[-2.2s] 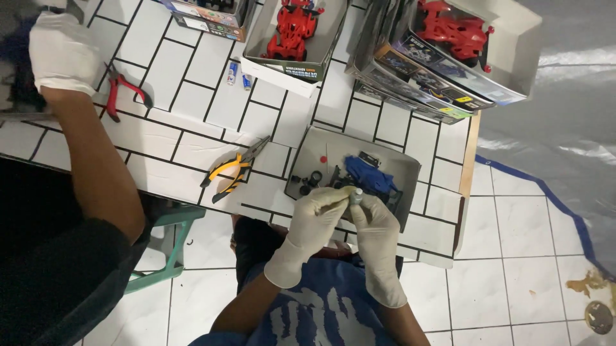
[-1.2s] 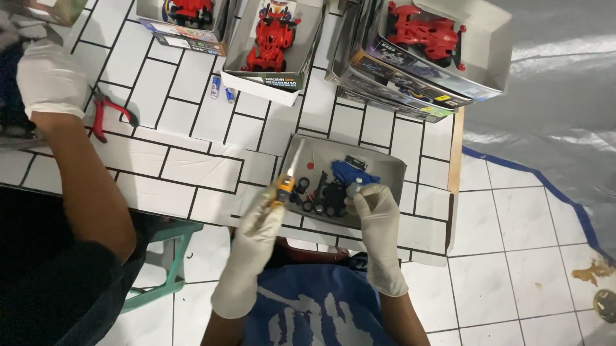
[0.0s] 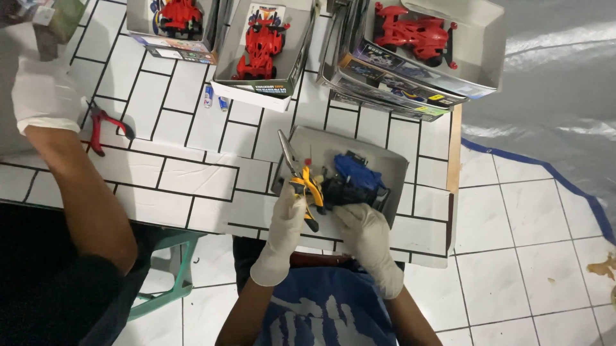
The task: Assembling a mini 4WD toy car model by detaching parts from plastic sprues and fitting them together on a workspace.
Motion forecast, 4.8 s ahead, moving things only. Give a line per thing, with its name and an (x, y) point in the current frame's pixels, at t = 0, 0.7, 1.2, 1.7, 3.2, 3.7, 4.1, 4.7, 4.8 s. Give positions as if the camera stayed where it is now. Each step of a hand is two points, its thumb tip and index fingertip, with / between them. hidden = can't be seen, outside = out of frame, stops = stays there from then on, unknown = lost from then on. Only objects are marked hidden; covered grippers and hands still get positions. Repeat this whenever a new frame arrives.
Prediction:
yellow-handled long-nose pliers: (301, 179) (353, 170) (352, 180) (366, 184) (324, 200) stops
small silver motor: hidden hidden hidden (315, 173) (299, 170) (308, 171) (304, 169) (294, 166) (296, 166)
left hand: (300, 196)/(299, 182) (346, 191)/(344, 183) (333, 179)/(335, 170) (318, 183)/(311, 147) (313, 164)/(308, 157) (316, 162)/(308, 152) (316, 162)/(310, 153) (313, 158)/(311, 156) (312, 159)/(309, 156)
right hand: (338, 219)/(336, 209) (332, 213)/(343, 196) (371, 206)/(353, 199) (354, 203)/(359, 214) (330, 226)/(329, 226) (323, 231)/(315, 219) (339, 237)/(328, 229) (338, 237)/(339, 225) (334, 236)/(333, 227)

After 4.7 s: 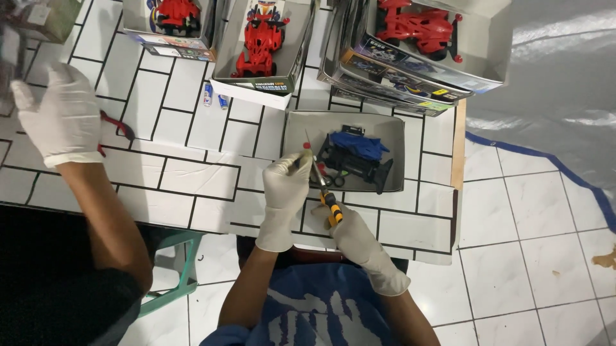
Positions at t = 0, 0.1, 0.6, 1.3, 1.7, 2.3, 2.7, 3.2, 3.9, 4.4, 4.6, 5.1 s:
yellow-handled long-nose pliers: (328, 198) (326, 198) (325, 202) (348, 213) (336, 194) (248, 183) (225, 170) (228, 175) stops
gray cardboard tray of blue car kit: (343, 152) (343, 152) (343, 152) (343, 152) (343, 152) (343, 152) (343, 152) (343, 152) (339, 180) (337, 175) stops
black toy car chassis: (355, 165) (355, 165) (355, 165) (355, 165) (355, 165) (355, 165) (356, 164) (357, 163) (348, 190) (346, 198) (330, 191) (319, 217)
blue toy car body shell: (358, 145) (358, 145) (358, 145) (358, 145) (358, 145) (358, 145) (358, 145) (358, 145) (358, 145) (358, 180) (360, 181) (352, 219)
left hand: (313, 157)/(311, 156) (313, 158)/(310, 155) (316, 155)/(311, 148) (312, 157)/(317, 134) (336, 209)/(335, 192) (255, 193)/(242, 176) (252, 177)/(222, 158) (311, 188)/(295, 164) (315, 217)/(303, 199) (364, 227)/(369, 189) (366, 212)/(351, 174) (299, 146)/(294, 116)
right hand: (340, 234)/(341, 222) (335, 234)/(335, 225) (327, 231)/(323, 223) (346, 233)/(337, 230) (326, 228)/(327, 201) (382, 201)/(366, 191) (322, 157)/(326, 135) (354, 138)/(360, 129) (393, 179)/(400, 157) (395, 180)/(400, 154) (397, 181)/(406, 154) (397, 167)/(403, 163)

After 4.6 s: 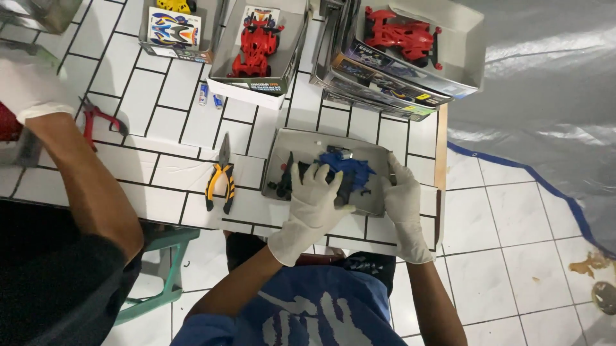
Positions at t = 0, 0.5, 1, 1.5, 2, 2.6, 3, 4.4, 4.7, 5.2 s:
black toy car chassis: (320, 181) (303, 190) stops
blue toy car body shell: (347, 169) (335, 185) stops
left hand: (354, 209)/(340, 172) (291, 144)/(286, 115) (280, 141)/(279, 117) (268, 136)/(272, 117) (279, 137)/(287, 126) (279, 137)/(292, 120) (270, 137)/(288, 139) (378, 228)/(378, 230) (376, 244)/(373, 232) (381, 244)/(380, 227)
right hand: (384, 180)/(392, 155) (384, 167)/(389, 163) (399, 155)/(401, 153) (391, 153)/(396, 144) (378, 155)/(381, 142) (378, 156)/(376, 153) (390, 141)/(385, 146) (374, 148)/(367, 144) (372, 142)/(369, 141) (370, 140)/(368, 144)

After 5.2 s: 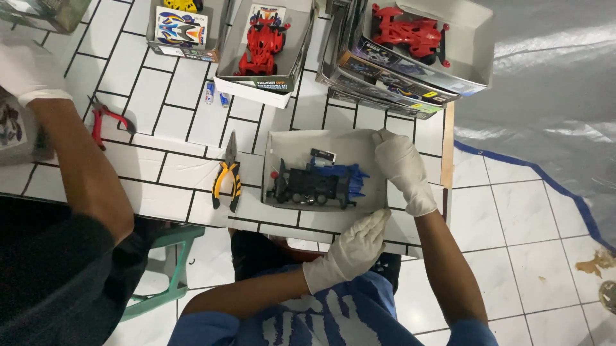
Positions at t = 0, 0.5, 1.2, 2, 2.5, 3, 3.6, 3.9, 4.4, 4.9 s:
gray cardboard tray of blue car kit: (326, 171) (323, 167) (322, 167) (341, 176) (275, 220) (318, 193) (282, 174) (282, 174) hidden hidden
box lid with blue race car picture: hidden hidden hidden hidden (323, 169) (354, 162) (350, 175) (338, 187) (327, 183) (329, 179)
left hand: (387, 241)/(386, 224) (386, 243)/(384, 222) (372, 244)/(375, 222) (352, 270)/(337, 227) (249, 246)/(249, 223) (299, 213)/(300, 209) (302, 220)/(316, 231) (282, 220)/(286, 215) (257, 197)/(261, 219) (272, 199)/(254, 183)
right hand: (376, 138)/(374, 142) (380, 135)/(373, 138) (375, 130)/(366, 136) (402, 146)/(386, 153) (379, 153)/(380, 142) (428, 177)/(431, 150) (399, 226)/(408, 215) (388, 239)/(398, 232) (385, 241)/(375, 223) (384, 210)/(383, 197)

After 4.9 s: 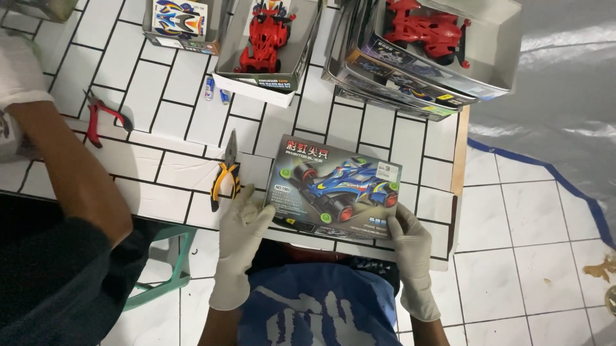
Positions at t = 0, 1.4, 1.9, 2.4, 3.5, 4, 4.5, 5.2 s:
box lid with blue race car picture: (334, 187) (335, 183) (338, 178) (379, 134) stops
gray cardboard box of red car kit: (446, 38) (446, 38) (446, 38) (446, 38) (445, 32) (487, 20) (362, 209) (346, 204)
left hand: (272, 208)/(254, 188) (278, 206)/(265, 186) (298, 188)/(274, 148) (336, 173)/(322, 119) (396, 45)/(359, 16) (421, 40)/outside (284, 231)/(278, 183) (305, 213)/(284, 176)
right hand: (391, 219)/(390, 204) (388, 212)/(401, 193) (385, 196)/(396, 174) (415, 153)/(434, 131) (498, 67)/(491, 64) (545, 67)/(521, 78) (430, 234)/(426, 220) (404, 227)/(406, 220)

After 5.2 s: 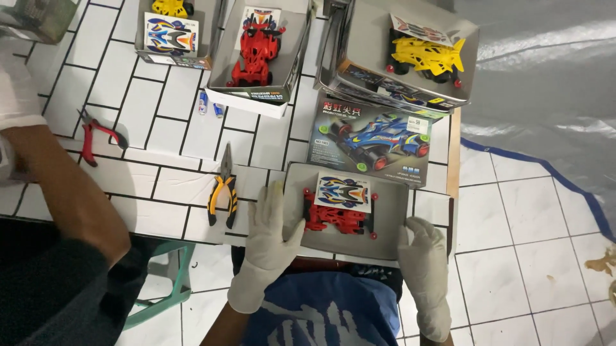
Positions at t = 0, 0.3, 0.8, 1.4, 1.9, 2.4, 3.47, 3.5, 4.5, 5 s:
red mini 4WD car: (338, 216) (335, 218) (342, 216) (333, 219) (327, 216) (329, 221) (321, 223) (322, 224) (328, 228) (311, 210)
car sticker sheet: (344, 191) (343, 195) (389, 219) (335, 214) stops
left hand: (304, 222)/(281, 186) (321, 225)/(311, 197) (325, 227)/(325, 198) (319, 228)/(317, 197) (324, 219)/(264, 176) (317, 223)/(304, 193) (314, 224)/(302, 198) (318, 227)/(306, 201) (320, 229)/(315, 207) (304, 215)/(296, 205)
right hand: (404, 231)/(406, 224) (368, 212)/(362, 200) (421, 231)/(418, 221) (377, 221)/(378, 219) (373, 218)/(370, 216) (373, 214)/(378, 211) (364, 205)/(360, 213) (363, 203)/(359, 213) (364, 206)/(368, 202) (365, 219)/(366, 213)

